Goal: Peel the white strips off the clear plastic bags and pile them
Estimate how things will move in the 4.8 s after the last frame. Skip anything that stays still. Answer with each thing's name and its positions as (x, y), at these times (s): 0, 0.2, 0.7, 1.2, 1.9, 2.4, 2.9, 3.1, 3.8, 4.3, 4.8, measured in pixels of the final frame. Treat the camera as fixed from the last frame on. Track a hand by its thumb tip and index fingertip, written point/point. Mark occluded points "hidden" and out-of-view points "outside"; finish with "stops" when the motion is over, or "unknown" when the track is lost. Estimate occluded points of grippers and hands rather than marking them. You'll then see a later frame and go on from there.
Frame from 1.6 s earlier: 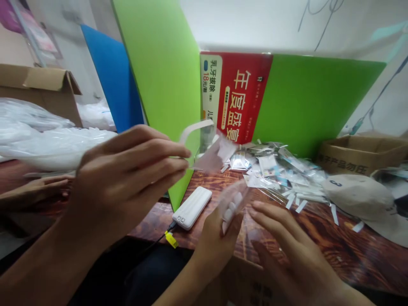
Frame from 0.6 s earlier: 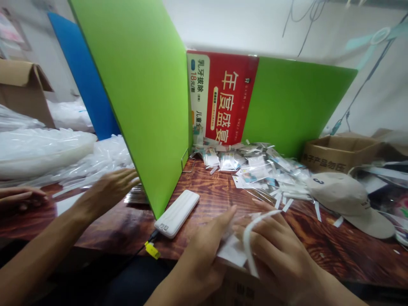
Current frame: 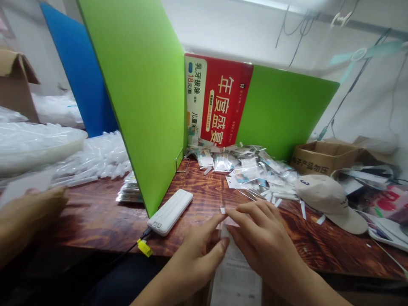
clear plastic bag with printed card: (235, 272) (234, 271) (232, 256) (233, 276) (229, 253) (224, 255) (226, 253) (230, 259) (235, 266) (228, 241) (248, 276)
white backing strip: (223, 211) (225, 216) (234, 205) (227, 219) (273, 192) (321, 212) hidden hidden hidden hidden hidden
left hand: (228, 240)/(232, 214) (227, 245)/(236, 219) (227, 231)/(230, 213) (225, 247)/(234, 223) (225, 222)/(223, 208) (219, 214)/(213, 208) (223, 218)/(217, 212) (222, 221)/(220, 208) (222, 228)/(219, 226) (227, 232)/(217, 199) (245, 290)/(239, 228)
right hand: (234, 223)/(225, 215) (235, 221)/(226, 222) (291, 189)/(283, 189) (236, 222)/(230, 229) (286, 185)/(283, 194) (311, 211)/(311, 221) unknown

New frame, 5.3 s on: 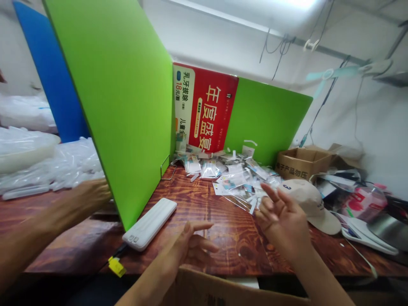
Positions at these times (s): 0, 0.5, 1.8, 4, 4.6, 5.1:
clear plastic bag with printed card: hidden hidden (235, 209) (211, 255) (216, 272) (197, 251)
white backing strip: hidden hidden hidden (218, 225) (226, 216) (283, 229)
left hand: (191, 216)/(212, 227) (195, 218)/(208, 227) (212, 220)/(205, 194) (216, 245)/(222, 218) (211, 257)/(225, 240) (191, 213)/(192, 210)
right hand: (276, 188)/(259, 189) (244, 171)/(245, 170) (254, 211)/(247, 194) (222, 235)/(215, 218) (224, 226)/(221, 236) (258, 210)/(260, 213)

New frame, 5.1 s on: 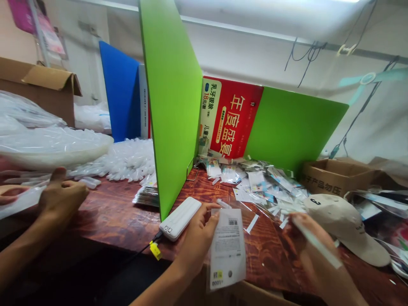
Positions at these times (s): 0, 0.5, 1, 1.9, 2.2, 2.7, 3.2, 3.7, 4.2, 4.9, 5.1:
clear plastic bag with printed card: (227, 248) (231, 245) (240, 272) (244, 271) (240, 264) (251, 281) hidden hidden hidden hidden hidden
white backing strip: (317, 242) (302, 271) outside hidden hidden hidden hidden hidden hidden hidden hidden
clear plastic bag with printed card: hidden hidden hidden (294, 219) (294, 219) (294, 219) (294, 219) (294, 219) (242, 219) (241, 240) (242, 241)
white backing strip: hidden hidden hidden hidden hidden hidden hidden hidden hidden (253, 254) (261, 257)
left hand: (222, 212)/(220, 210) (227, 214)/(225, 208) (239, 231)/(238, 227) (236, 232)/(234, 234) (229, 220)/(228, 210) (252, 276)/(241, 225) (228, 212)/(233, 216) (234, 220)/(238, 223) (234, 242)/(228, 203) (219, 231)/(235, 219) (215, 230)/(234, 218)
right hand: (288, 218)/(289, 223) (237, 269)/(252, 289) (253, 233)/(247, 237) (268, 239)/(260, 239) (263, 242)/(254, 227) (249, 246)/(242, 221) (360, 209)/(316, 201) (301, 250)/(290, 241) (266, 222)/(253, 219) (267, 281)/(252, 266) (255, 276)/(242, 248)

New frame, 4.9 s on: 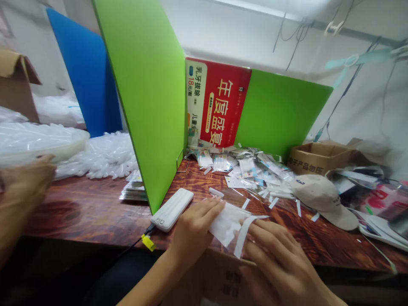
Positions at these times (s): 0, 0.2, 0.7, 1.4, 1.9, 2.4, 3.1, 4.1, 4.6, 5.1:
clear plastic bag with printed card: (229, 224) (230, 226) (227, 227) (233, 244) (229, 267) (230, 275) (228, 277) (205, 255) (212, 236) (217, 224)
white backing strip: (242, 235) (249, 238) (247, 241) (243, 201) (231, 222) (247, 235) (232, 227) (271, 209) hidden hidden
left hand: (210, 218)/(225, 206) (206, 217)/(224, 205) (206, 217)/(220, 205) (233, 232)/(245, 218) (228, 241)/(237, 244) (228, 247)/(240, 244) (229, 245)/(239, 245) (211, 216)/(218, 209) (210, 204)/(209, 204) (214, 200)/(211, 197)
right hand: (254, 258)/(241, 247) (244, 254)/(232, 232) (237, 264)/(219, 239) (246, 230)/(235, 228) (238, 226)/(229, 225) (261, 208)/(257, 214) (237, 225)/(233, 236) (277, 199)/(276, 205) outside outside

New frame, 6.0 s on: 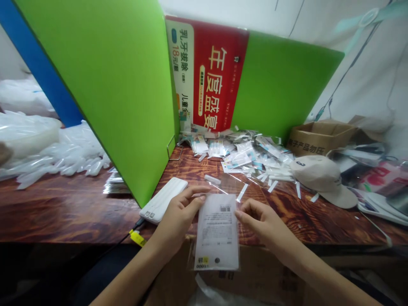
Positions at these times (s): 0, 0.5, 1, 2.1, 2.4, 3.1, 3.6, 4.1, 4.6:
clear plastic bag with printed card: (217, 231) (227, 240) (238, 250) (241, 267) hidden hidden hidden hidden hidden
clear plastic bag with printed card: hidden hidden hidden hidden hidden (246, 152) (249, 152) (219, 205) (214, 215)
left hand: (211, 196)/(211, 192) (219, 203)/(217, 200) (218, 208)/(217, 205) (239, 263)/(229, 202) (214, 201)/(219, 187) (221, 203)/(223, 198) (221, 207)/(210, 179) (206, 209)/(214, 183) (200, 220)/(215, 206)
right hand: (234, 211)/(241, 219) (242, 204)/(238, 200) (255, 205)/(250, 205) (235, 224)/(227, 201) (325, 175)/(302, 164) (247, 154)/(248, 154) (248, 152)/(240, 150) (240, 243)/(212, 230) (223, 241)/(200, 218)

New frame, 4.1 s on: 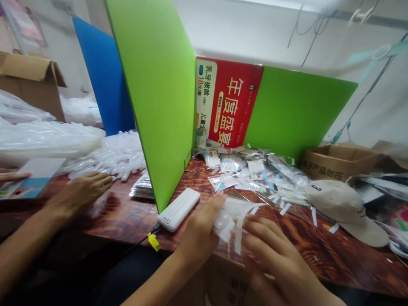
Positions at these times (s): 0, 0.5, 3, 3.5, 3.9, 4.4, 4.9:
clear plastic bag with printed card: (232, 219) (225, 231) (221, 204) (222, 203) (225, 214) (234, 225) (234, 215)
small translucent plastic tube: hidden hidden (218, 95) (182, 177) stops
left hand: (218, 223)/(228, 197) (210, 234)/(225, 222) (211, 207)/(219, 199) (210, 213)/(221, 205) unknown
right hand: (252, 258)/(228, 239) (233, 258)/(212, 231) (280, 112)/(283, 107) (240, 213)/(234, 210) (238, 226)/(228, 213) (236, 242)/(218, 220) (244, 222)/(237, 216)

